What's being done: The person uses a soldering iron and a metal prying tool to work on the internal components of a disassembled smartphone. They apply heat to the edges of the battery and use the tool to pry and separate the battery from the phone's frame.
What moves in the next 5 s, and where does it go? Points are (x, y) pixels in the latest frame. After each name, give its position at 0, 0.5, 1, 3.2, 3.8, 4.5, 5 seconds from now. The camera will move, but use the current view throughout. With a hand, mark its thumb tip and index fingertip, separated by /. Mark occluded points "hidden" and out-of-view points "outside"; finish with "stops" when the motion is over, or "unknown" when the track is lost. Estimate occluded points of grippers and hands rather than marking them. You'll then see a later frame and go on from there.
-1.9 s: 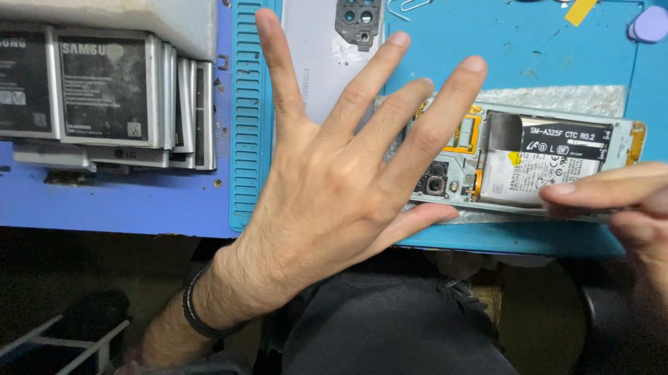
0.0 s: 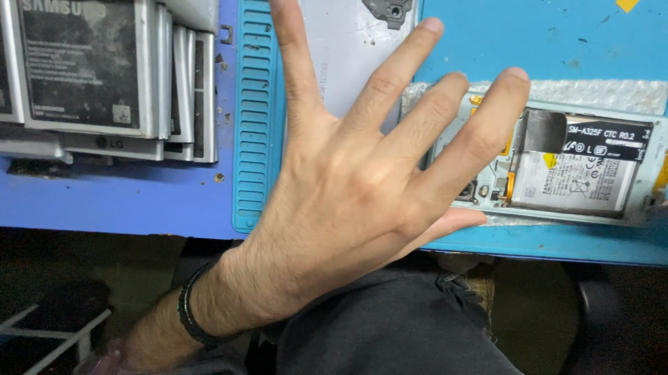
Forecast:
opened smartphone with exposed battery: (548, 161) (559, 161) (578, 182) (543, 181) (553, 165) (544, 170) (544, 170)
left hand: (474, 219)/(516, 78) (491, 214)/(516, 79) (539, 251)/(546, 127) (519, 265)/(542, 150) (545, 220)/(545, 127) outside outside

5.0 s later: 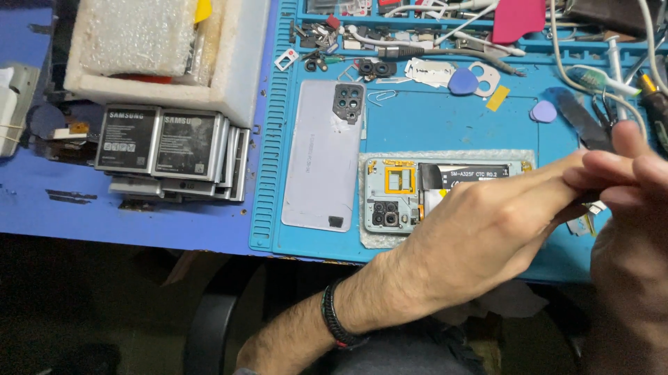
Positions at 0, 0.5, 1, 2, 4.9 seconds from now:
black precision screwdriver: (590, 196) (601, 192) (587, 203) (572, 201) (636, 232)
opened smartphone with exposed battery: (449, 196) (449, 196) (449, 196) (449, 200) (456, 184)
left hand: (574, 218)/(603, 163) (575, 211)/(558, 193) (520, 193)/(509, 213) (512, 197)/(504, 216) (373, 145)/(392, 151)
right hand: (635, 191)/(636, 165) (652, 189)/(644, 154) (640, 198)/(640, 168) (583, 189)/(599, 163) outside/(656, 225)

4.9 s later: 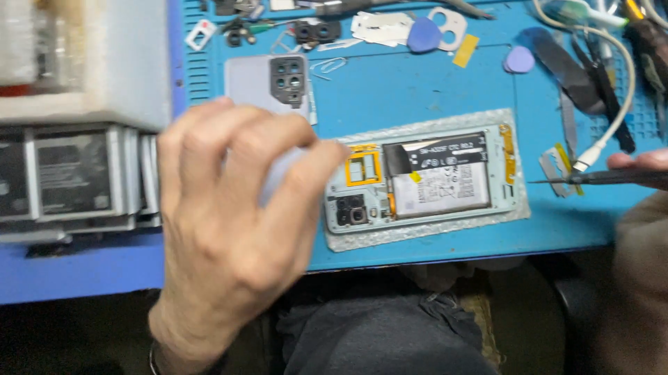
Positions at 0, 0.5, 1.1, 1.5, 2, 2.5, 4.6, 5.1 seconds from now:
black precision screwdriver: (618, 177) (606, 180) (619, 166) (604, 166) (620, 161) (610, 170) hidden hidden
left hand: (303, 143)/(333, 144) (479, 186)/(466, 199) (593, 176)/(614, 164) (602, 197)/(583, 169) (517, 222)/(494, 140) (484, 210)/(460, 161) (537, 160)/(528, 153) (546, 156)/(541, 165)
right hand: outside/(638, 166) outside/(647, 165) (650, 165)/(625, 172) (627, 166)/outside outside outside/(663, 157) unknown

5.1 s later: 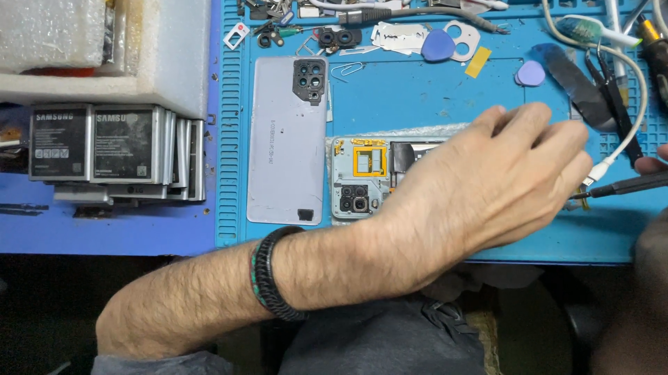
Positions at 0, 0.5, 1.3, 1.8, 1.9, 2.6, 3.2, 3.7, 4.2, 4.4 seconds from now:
black precision screwdriver: hidden hidden (539, 242) (498, 120) (328, 123) (324, 92) (606, 193) (624, 201) (645, 207) (634, 208)
opened smartphone with exposed battery: (433, 179) (436, 178) (416, 176) (412, 186) (420, 187) (411, 187) (446, 179) (458, 173) (455, 162) (455, 162)
left hand: (552, 165)/(546, 173) (456, 222)/(464, 157) (437, 221)/(451, 117) (455, 200)/(454, 172) (463, 229)/(457, 165) (438, 202)/(457, 171) (475, 232)/(484, 142) (480, 224)/(484, 132) (478, 213)/(478, 127) (480, 215)/(475, 128)

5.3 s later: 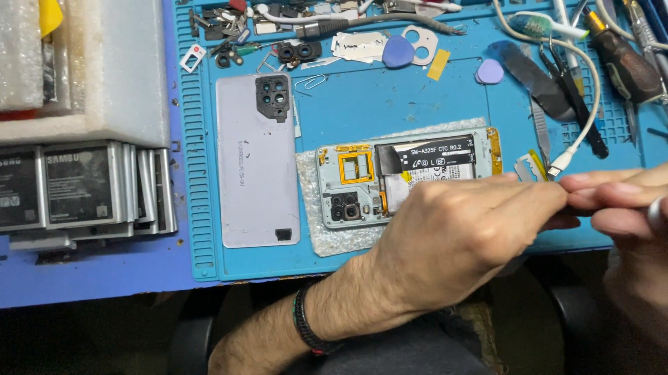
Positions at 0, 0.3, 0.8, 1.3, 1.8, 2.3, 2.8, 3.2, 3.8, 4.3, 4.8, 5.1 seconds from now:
black precision screwdriver: (584, 209) (589, 207) (591, 200) (599, 208) (595, 198) (591, 195) (618, 200) (545, 254) (569, 228) (588, 209) (539, 146) (614, 125)
left hand: (550, 202)/(541, 217) (581, 223)/(570, 177) (488, 224)/(466, 133) (475, 205)/(449, 166) (470, 205)/(448, 165) (472, 203)/(449, 165) (471, 206)/(448, 167) (466, 207)/(447, 168) (467, 212)/(444, 169) (444, 171)/(445, 177) (372, 180)/(382, 187) (241, 121)/(250, 155)
right hand: (624, 210)/(607, 197) (643, 229)/(626, 215) outside/(615, 175) (638, 218)/(636, 179) (610, 178)/(624, 128) (649, 192)/(631, 132) (604, 223)/(570, 180) (556, 218)/(508, 191) (521, 192)/(523, 205) (529, 177)/(553, 199) (461, 166)/(437, 166) (601, 114)/(574, 62)

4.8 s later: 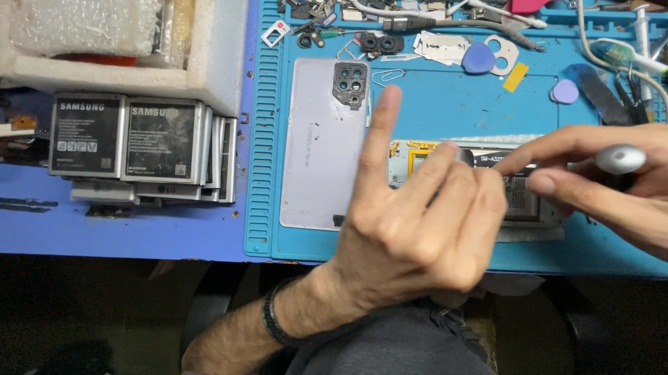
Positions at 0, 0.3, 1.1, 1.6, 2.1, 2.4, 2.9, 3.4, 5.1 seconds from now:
black precision screwdriver: (620, 170) (667, 162) (656, 179) outside (646, 170) (651, 170) outside (664, 164) hidden
left hand: (490, 176)/(477, 186) (333, 103)/(338, 137) (501, 165)/(481, 174) (626, 181)/(665, 123) (665, 187)/(665, 99) (561, 224)/(544, 148) (528, 219)/(525, 171) (528, 222)/(532, 173) (525, 222)/(526, 173)
right hand: (531, 179)/(501, 176) (656, 149)/(635, 96) outside outside outside outside outside outside (645, 229)/(666, 148)

